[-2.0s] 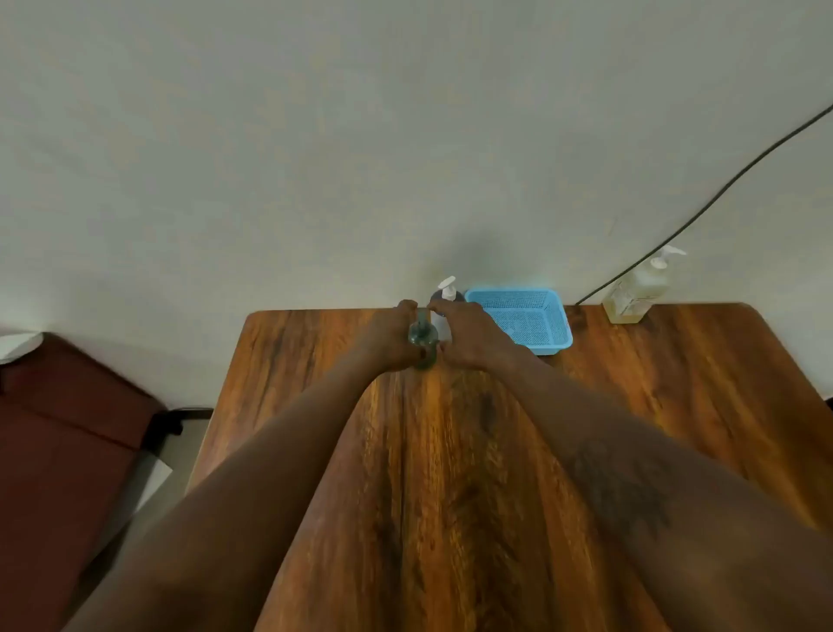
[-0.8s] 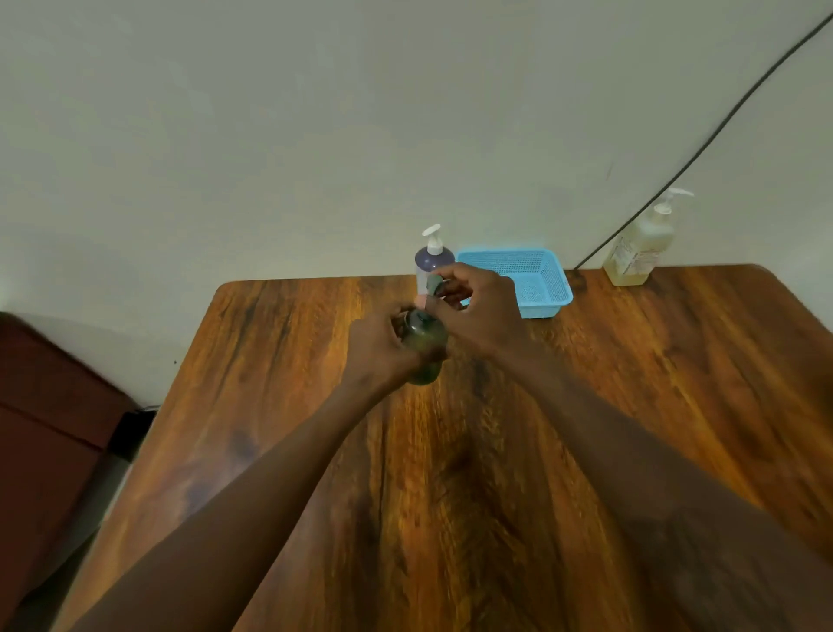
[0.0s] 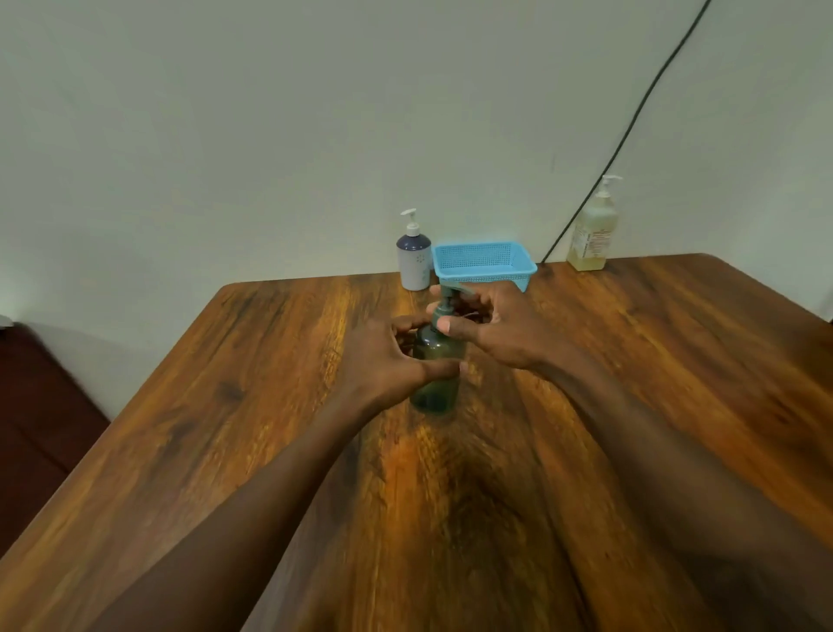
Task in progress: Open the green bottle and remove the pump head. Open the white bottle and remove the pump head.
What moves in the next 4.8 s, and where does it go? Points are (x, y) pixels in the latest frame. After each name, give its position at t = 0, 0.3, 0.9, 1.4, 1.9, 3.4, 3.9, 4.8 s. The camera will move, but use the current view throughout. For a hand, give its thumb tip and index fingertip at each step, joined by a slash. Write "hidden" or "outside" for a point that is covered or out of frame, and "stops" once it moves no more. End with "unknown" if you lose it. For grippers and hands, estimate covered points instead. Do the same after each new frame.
green translucent bottle: (437, 369) (453, 363) (451, 370) (434, 384) (420, 388) (426, 402) stops
gray-green pump head with yellow tube: (446, 306) (465, 295) (465, 294) (506, 256) (493, 347) (472, 408) stops
left hand: (463, 361)/(442, 316) (480, 354)/(453, 313) (481, 360)/(449, 311) (455, 388)/(435, 338) (441, 396)/(411, 348) (551, 284)/(512, 232) (613, 241)/(585, 206) (587, 259)/(573, 226)
right hand: (437, 325)/(434, 298) (428, 311)/(457, 282) (444, 316)/(464, 260) (500, 273)/(517, 218) (483, 359)/(499, 325) (541, 280)/(576, 252) (605, 236)/(642, 223) (578, 237)/(606, 231)

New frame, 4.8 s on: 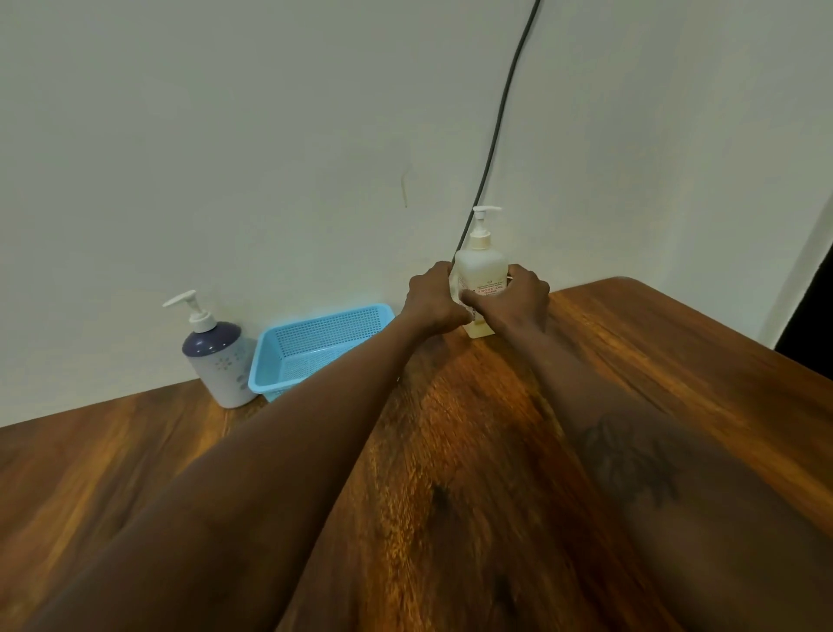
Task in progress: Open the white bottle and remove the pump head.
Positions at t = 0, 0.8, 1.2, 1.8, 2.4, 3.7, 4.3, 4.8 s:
white rectangular labeled bottle: (482, 289) (354, 410) (232, 576) outside outside outside outside outside
white pump head with clear tube: (480, 233) (309, 274) (12, 421) hidden hidden hidden hidden hidden
left hand: (475, 319)/(451, 274) (380, 463)/(317, 311) outside/(166, 410) outside/(96, 538) outside/(137, 530) outside/(198, 520) outside/(248, 556) outside/(292, 542)
right hand: (458, 289)/(496, 274) (291, 424)/(388, 351) outside/(256, 472) outside/(49, 545) outside/(133, 522) outside/(209, 398) unknown

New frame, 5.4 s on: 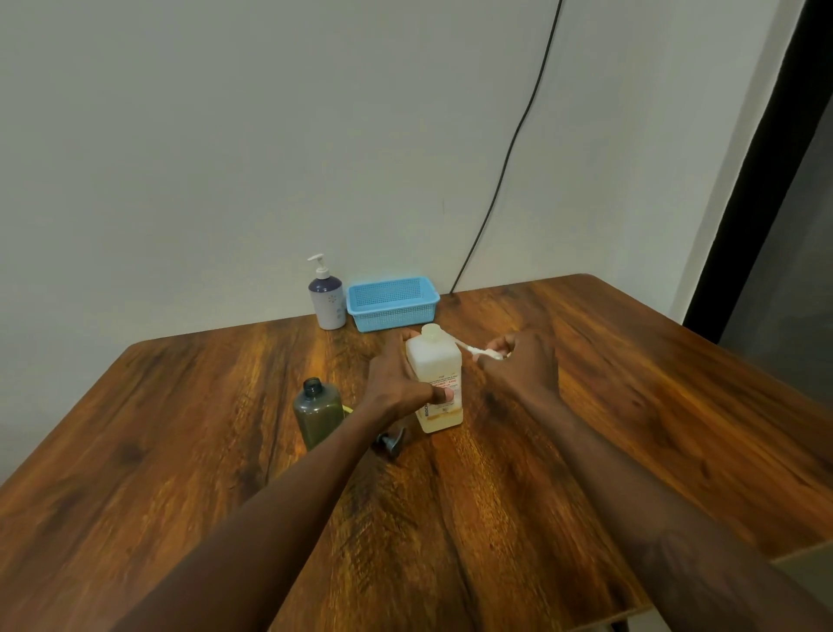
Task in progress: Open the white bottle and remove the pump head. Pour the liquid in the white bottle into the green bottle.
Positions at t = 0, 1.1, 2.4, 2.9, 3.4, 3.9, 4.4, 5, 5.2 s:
green translucent bottle: (320, 416) (320, 416) (296, 404) (298, 406) (298, 408) (297, 412) stops
white rectangular labeled bottle: (435, 381) (439, 380) (377, 360) stops
white pump head with clear tube: (495, 354) hidden (485, 398) stops
left hand: (447, 394)/(414, 341) (371, 392)/(340, 325) (334, 407)/(302, 353) (337, 407)/(304, 353) (337, 411)/(305, 357) (335, 417)/(308, 362) stops
right hand: (475, 356)/(486, 352) (422, 393)/(440, 335) (350, 385)/(371, 328) (362, 384)/(370, 328) (373, 386)/(367, 326) stops

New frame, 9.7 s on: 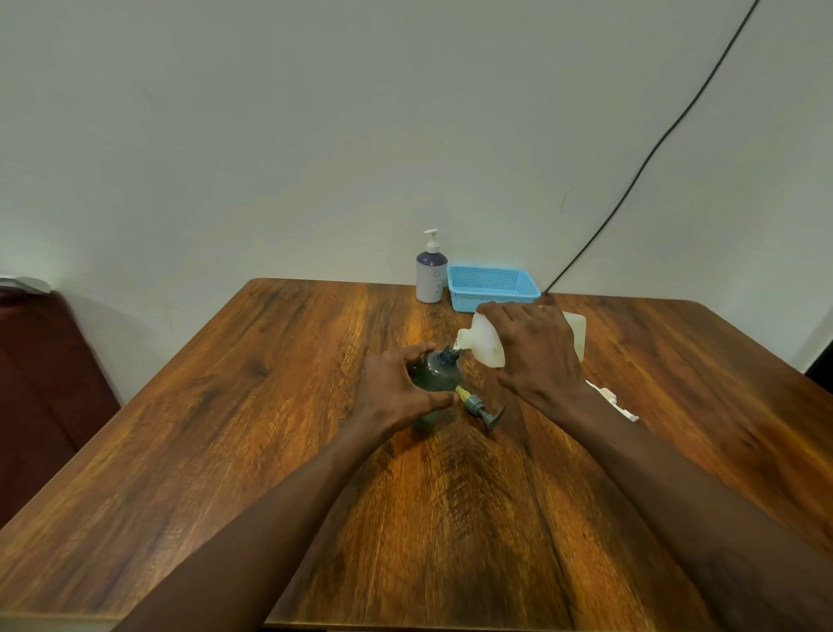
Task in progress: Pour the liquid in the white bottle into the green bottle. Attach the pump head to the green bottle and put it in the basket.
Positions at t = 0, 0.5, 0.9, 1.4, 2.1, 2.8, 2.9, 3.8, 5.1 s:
green translucent bottle: (433, 381) (434, 381) (434, 381) (435, 381) (437, 382) (446, 382) (449, 380) (418, 383) (400, 385)
gray-green pump head with yellow tube: (474, 405) (474, 405) (474, 405) (474, 405) (474, 405) (474, 405) (474, 405) (474, 405) (447, 268)
white rectangular labeled bottle: (500, 340) (500, 341) (501, 341) (501, 341) (505, 341) (521, 347) (531, 356) (535, 366) (535, 366)
left hand: (456, 394)/(429, 340) (455, 394)/(429, 341) (457, 393)/(429, 341) (457, 396)/(429, 343) (459, 396)/(431, 343) (466, 390)/(440, 341) (470, 387)/(443, 340) (440, 389)/(406, 342) (420, 388)/(388, 343)
right hand: (494, 372)/(488, 313) (494, 372)/(488, 313) (496, 371)/(488, 313) (496, 371)/(486, 313) (501, 369)/(489, 313) (481, 364)/(508, 317) (484, 366)/(515, 321) (479, 396)/(459, 384) (447, 266)/(449, 248)

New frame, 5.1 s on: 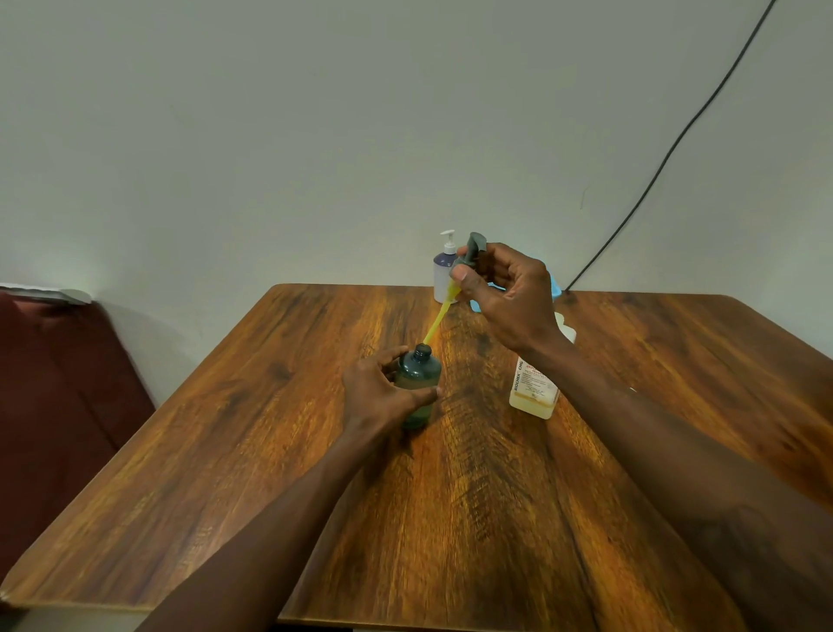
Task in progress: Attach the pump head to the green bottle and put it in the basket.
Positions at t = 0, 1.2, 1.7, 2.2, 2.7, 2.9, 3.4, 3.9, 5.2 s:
green translucent bottle: (418, 387) (441, 372) (448, 362) (451, 351) (447, 354) (457, 352) (457, 357) (452, 365) (491, 256)
gray-green pump head with yellow tube: (462, 270) (459, 293) (454, 303) (457, 296) (457, 296) (468, 291) (464, 299) (461, 312) (497, 223)
left hand: (438, 390)/(406, 345) (466, 374)/(424, 326) (475, 355)/(436, 309) (478, 345)/(445, 298) (476, 350)/(443, 305) (483, 347)/(451, 303) (483, 355)/(452, 302) (481, 365)/(450, 319) (508, 256)/(486, 246)
right hand: (461, 267)/(463, 250) (460, 297)/(456, 277) (445, 320)/(455, 299) (460, 303)/(463, 261) (436, 307)/(460, 274) (437, 299)/(456, 276) (439, 314)/(462, 290) (441, 326)/(460, 295) (491, 234)/(495, 216)

